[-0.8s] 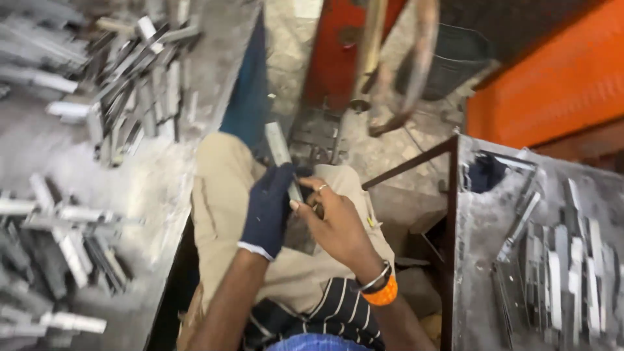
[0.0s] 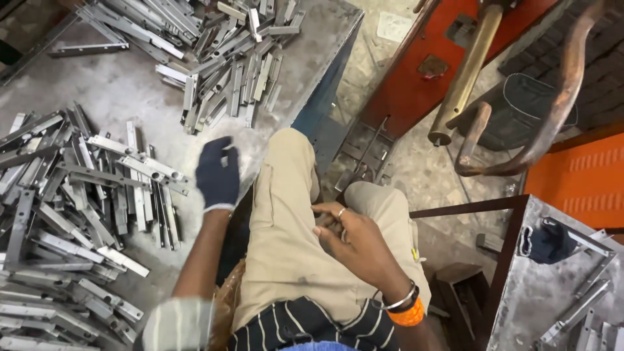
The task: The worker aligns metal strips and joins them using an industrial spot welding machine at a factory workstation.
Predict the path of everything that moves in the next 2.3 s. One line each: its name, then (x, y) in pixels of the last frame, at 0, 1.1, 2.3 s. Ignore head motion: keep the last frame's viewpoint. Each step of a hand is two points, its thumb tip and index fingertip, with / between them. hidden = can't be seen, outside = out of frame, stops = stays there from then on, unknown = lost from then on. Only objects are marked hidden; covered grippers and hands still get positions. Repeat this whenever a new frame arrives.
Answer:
short grey metal channel piece: hidden (246, 152) (439, 242)
left hand: (233, 149)/(228, 139) (238, 150)/(230, 146) (447, 260)/(448, 248)
right hand: (315, 230)/(314, 210) (335, 233)/(332, 214) (503, 266)/(503, 268)

